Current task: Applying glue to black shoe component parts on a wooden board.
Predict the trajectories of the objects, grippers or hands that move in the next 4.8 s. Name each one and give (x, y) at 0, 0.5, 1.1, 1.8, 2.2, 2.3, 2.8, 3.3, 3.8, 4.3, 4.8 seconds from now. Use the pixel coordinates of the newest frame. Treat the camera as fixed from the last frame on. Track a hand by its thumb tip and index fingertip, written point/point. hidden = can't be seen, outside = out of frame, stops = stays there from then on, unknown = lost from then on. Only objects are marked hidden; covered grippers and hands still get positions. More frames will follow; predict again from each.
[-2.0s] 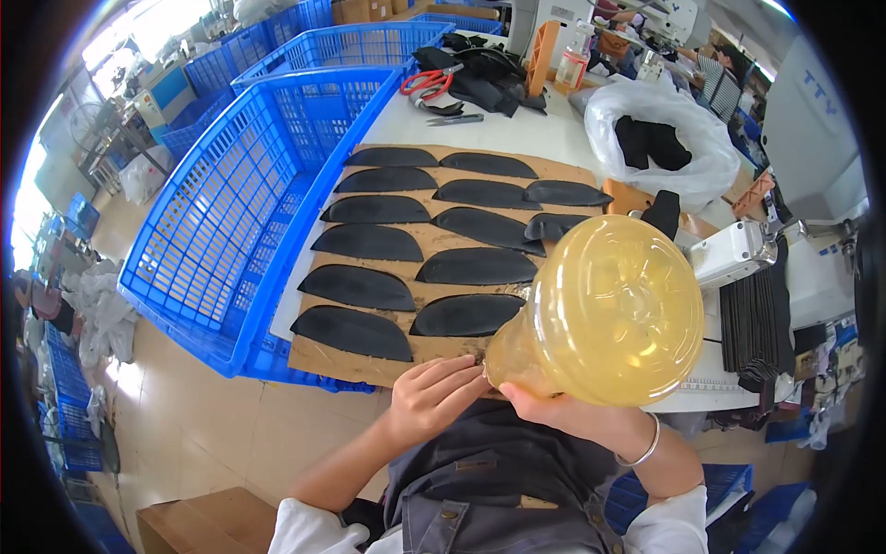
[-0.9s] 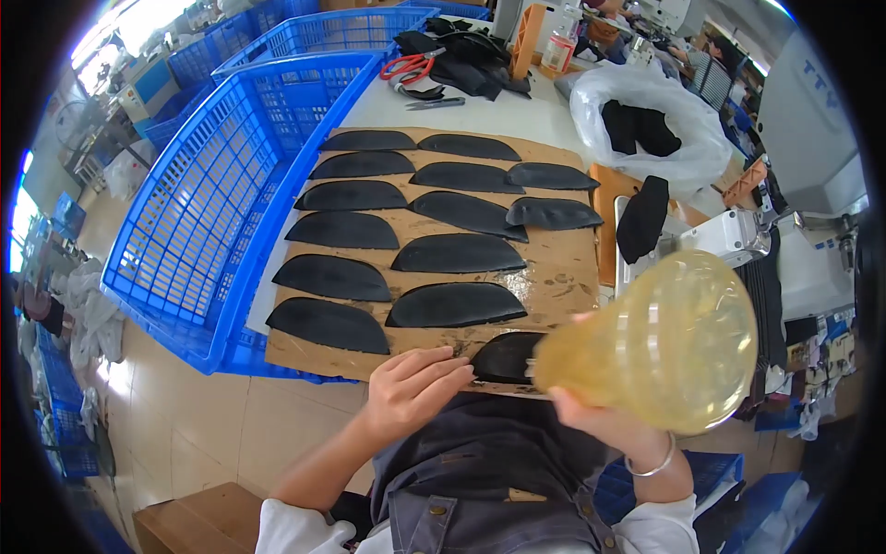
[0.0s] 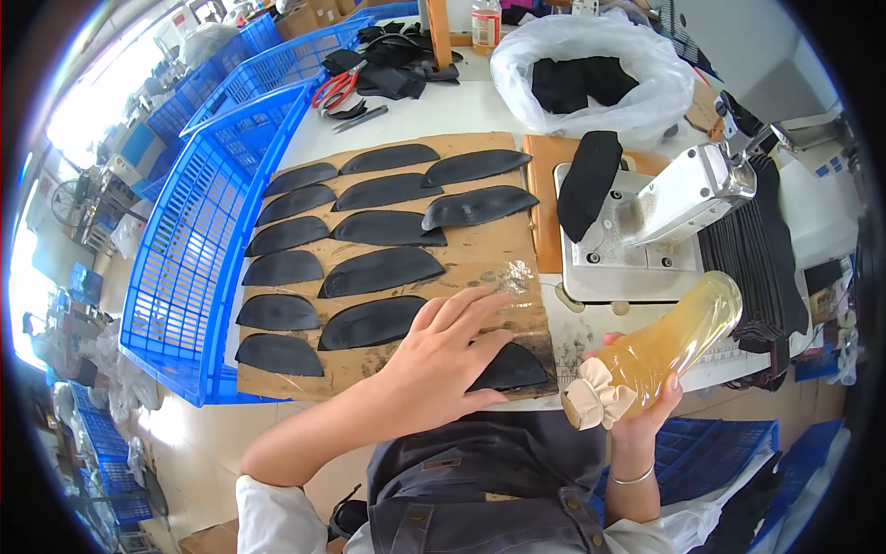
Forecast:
plastic bottle of yellow glue: (656, 352) (646, 368) (621, 353) (625, 357) (653, 349) (642, 345) (482, 351) (638, 330) (505, 375) (722, 359) (667, 357)
black curved shoe piece: (512, 367) (509, 365) (411, 226) (528, 263) (492, 255) stops
left hand: (497, 398)/(505, 336) (492, 375)/(489, 342) (408, 230)/(399, 224) (513, 280)/(502, 260) (411, 372)/(409, 355) (402, 389)/(401, 374) (397, 403)/(398, 385) (397, 400)/(398, 386) (397, 400)/(398, 384) (440, 408)/(429, 374) (501, 408)/(509, 351)
right hand: (680, 372)/(641, 323) (689, 388)/(620, 348) (668, 372)/(591, 339) (667, 369)/(593, 345) (641, 399)/(609, 321) (586, 405)/(593, 309) (402, 412)/(391, 331) (555, 393)/(571, 328) (425, 417)/(416, 340) (684, 387)/(697, 320) (689, 384)/(643, 332)

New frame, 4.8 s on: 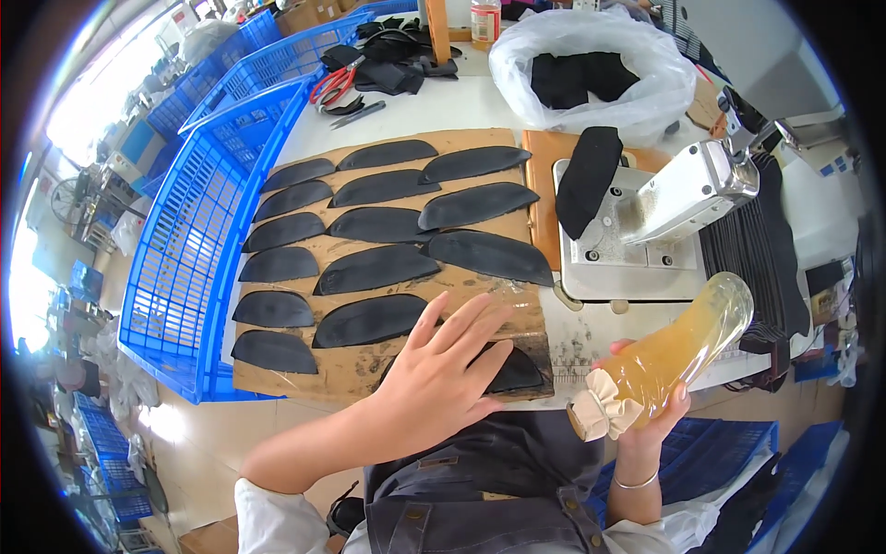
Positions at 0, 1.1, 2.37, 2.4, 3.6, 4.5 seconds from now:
plastic bottle of yellow glue: (667, 357) (616, 357) (630, 354) (630, 354) (561, 314) (685, 332)
black curved shoe piece: (515, 368) (402, 317) (311, 184) (311, 184) (282, 192) (282, 192)
left hand: (497, 408)/(506, 350) (392, 335)/(373, 326) (310, 195)/(287, 191) (309, 196)/(284, 192) (388, 396)/(391, 381) (389, 393)/(385, 385)
right hand: (688, 386)/(642, 332) (654, 390)/(582, 348) (676, 372)/(603, 345) (676, 373)/(602, 345) (479, 386)/(469, 318) (589, 381)/(609, 329)

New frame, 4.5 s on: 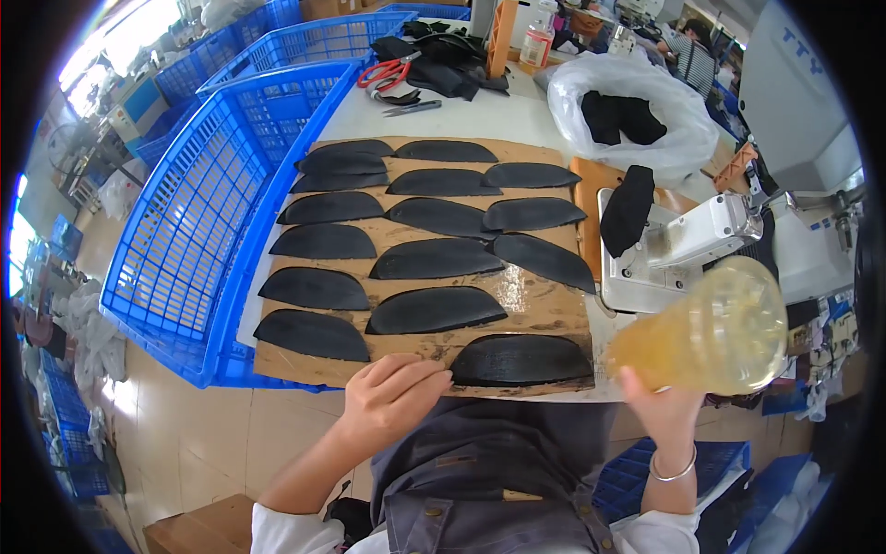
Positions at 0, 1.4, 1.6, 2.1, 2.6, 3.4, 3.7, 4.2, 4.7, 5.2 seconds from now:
plastic bottle of yellow glue: (703, 337) (654, 360) (661, 355) (660, 350) (663, 356) (574, 318) (619, 320) (644, 355) (710, 332) (687, 362)
black curved shoe piece: (521, 360) (546, 357) (511, 319) (333, 159) (350, 197) (332, 197) stops
left hand: (439, 387)/(442, 377) (546, 365)/(537, 357) (510, 336)/(493, 327) (327, 172)/(321, 170) (353, 206)/(336, 199) (436, 396)/(446, 373) (438, 391)/(446, 375) (438, 390)/(446, 377) (444, 389)/(446, 375) (547, 398)/(564, 333)
right hand: (622, 378)/(645, 332) (694, 375)/(638, 342) (695, 372)/(642, 342) (694, 359)/(643, 338) (697, 363)/(647, 340) (476, 396)/(480, 318) (534, 375)/(538, 313) (524, 399)/(554, 322) (639, 377)/(663, 328) (711, 382)/(680, 338)

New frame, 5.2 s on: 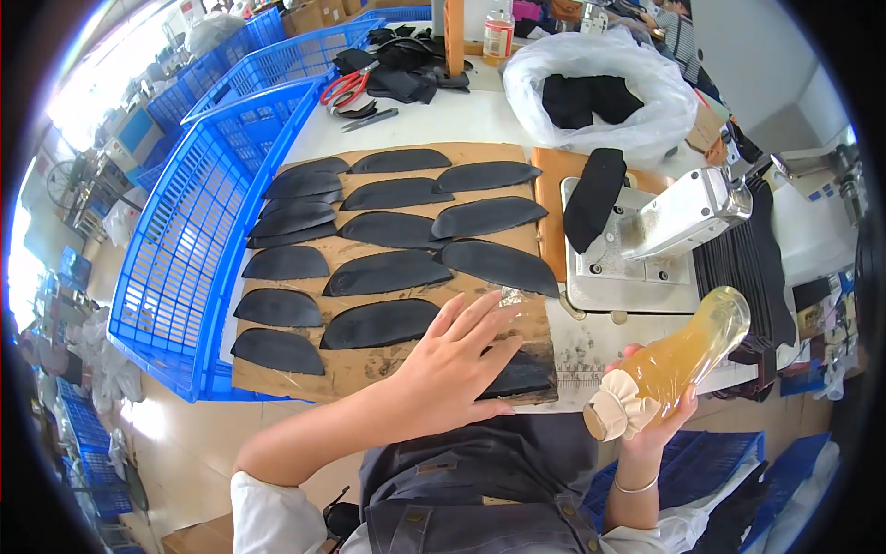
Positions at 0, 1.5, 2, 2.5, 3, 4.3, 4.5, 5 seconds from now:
plastic bottle of yellow glue: (671, 363) (644, 373) (648, 373) (643, 370) (632, 364) (637, 353) (636, 357) (582, 344)
black curved shoe piece: (519, 374) (519, 374) (519, 374) (508, 374) (507, 369) (312, 247) (305, 249) (283, 252)
left hand: (507, 408)/(521, 338) (516, 403)/(518, 346) (521, 403)/(531, 353) (525, 400)/(511, 364) (520, 385)/(510, 367) (314, 259)/(304, 255) (315, 262)/(294, 252) (398, 406)/(401, 383)
right hand: (699, 385)/(663, 336) (686, 380)/(623, 355) (687, 377)/(629, 352) (681, 375)/(622, 351) (671, 368)/(609, 342) (676, 357)/(615, 341) (676, 360)/(614, 344) (506, 399)/(540, 295)

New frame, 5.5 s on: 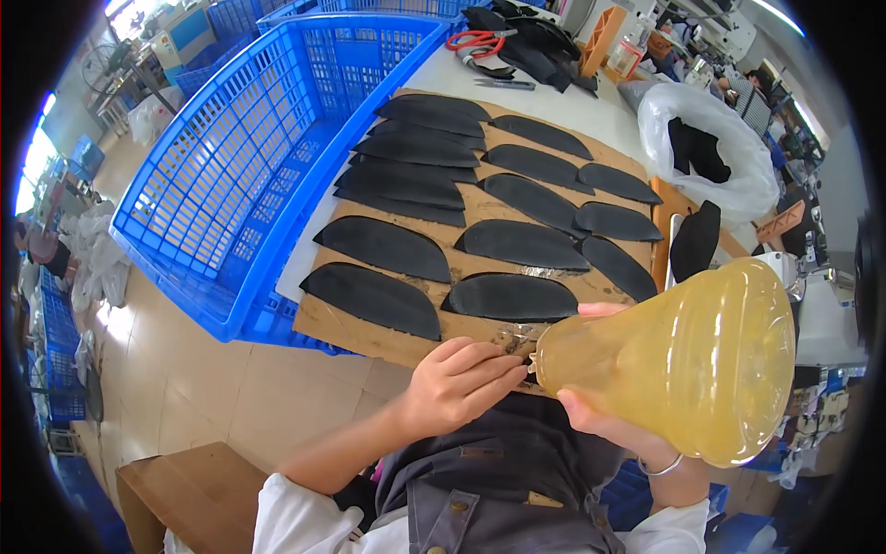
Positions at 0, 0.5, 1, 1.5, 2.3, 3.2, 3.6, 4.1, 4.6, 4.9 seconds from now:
plastic bottle of yellow glue: (676, 360) (750, 382) (687, 380) (756, 409) (711, 397) (692, 382) (697, 385) (715, 362) (678, 367) (742, 371)
black curved shoe piece: (588, 367) (588, 367) (588, 367) (588, 367) (632, 374) (323, 134) (413, 233) (395, 225) stops
left hand: (499, 388)/(519, 366) (507, 384)/(521, 368) (500, 386)/(520, 367) (585, 404)/(605, 358) (612, 402)/(621, 363) (337, 162)/(325, 152) (410, 236)/(403, 221) (499, 385)/(520, 366) (494, 390)/(518, 368) (505, 382)/(518, 372)
right hand: (565, 399)/(588, 315) (677, 407)/(716, 361) (589, 407)/(620, 334) (741, 423)/(747, 377) (729, 427)/(697, 378) (718, 405)/(678, 366) (723, 409)/(685, 367) (628, 409)/(663, 317) (578, 397)/(607, 321) (668, 409)/(698, 360)

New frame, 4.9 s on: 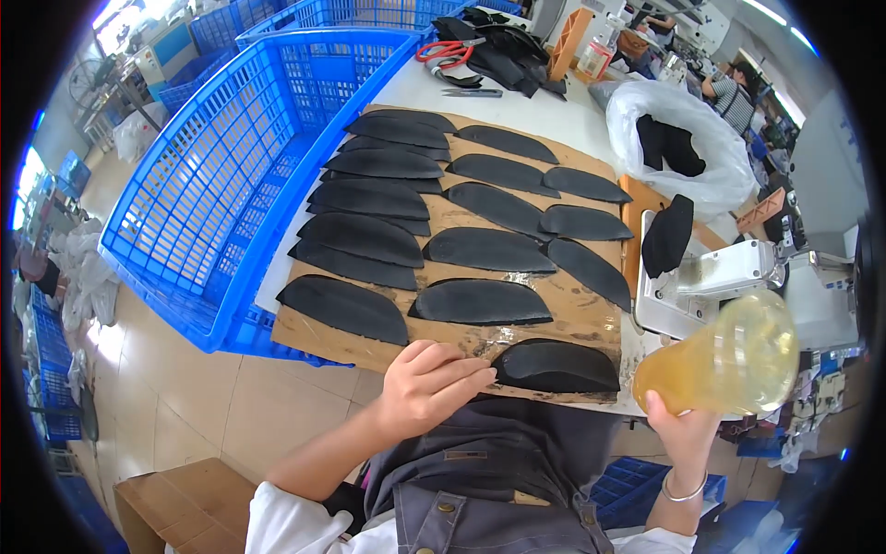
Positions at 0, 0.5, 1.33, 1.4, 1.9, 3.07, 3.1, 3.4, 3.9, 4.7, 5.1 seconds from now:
plastic bottle of yellow glue: (720, 360) (659, 371) (698, 389) (696, 390) (683, 389) (688, 377) (688, 377) (689, 375) (653, 352) (734, 360) (653, 365)
black curved shoe piece: (556, 366) (556, 366) (556, 366) (556, 366) (592, 371) (360, 280) (359, 280) (348, 282) stops
left hand: (477, 384)/(488, 373) (475, 387)/(488, 370) (584, 407)/(608, 353) (583, 408)/(606, 354) (586, 389)/(594, 353) (372, 308)/(353, 303) (372, 308)/(351, 302) (389, 319)/(352, 299) (471, 392)/(492, 370) (469, 391)/(489, 373) (474, 386)/(487, 374)
right hand: (645, 402)/(673, 352) (566, 402)/(596, 333) (718, 411)/(692, 365) (716, 412)/(689, 366) (710, 404)/(670, 370) (715, 390)/(673, 362) (715, 390)/(673, 362) (720, 394)/(675, 358) (542, 409)/(567, 324) (645, 397)/(681, 337) (557, 411)/(587, 332)

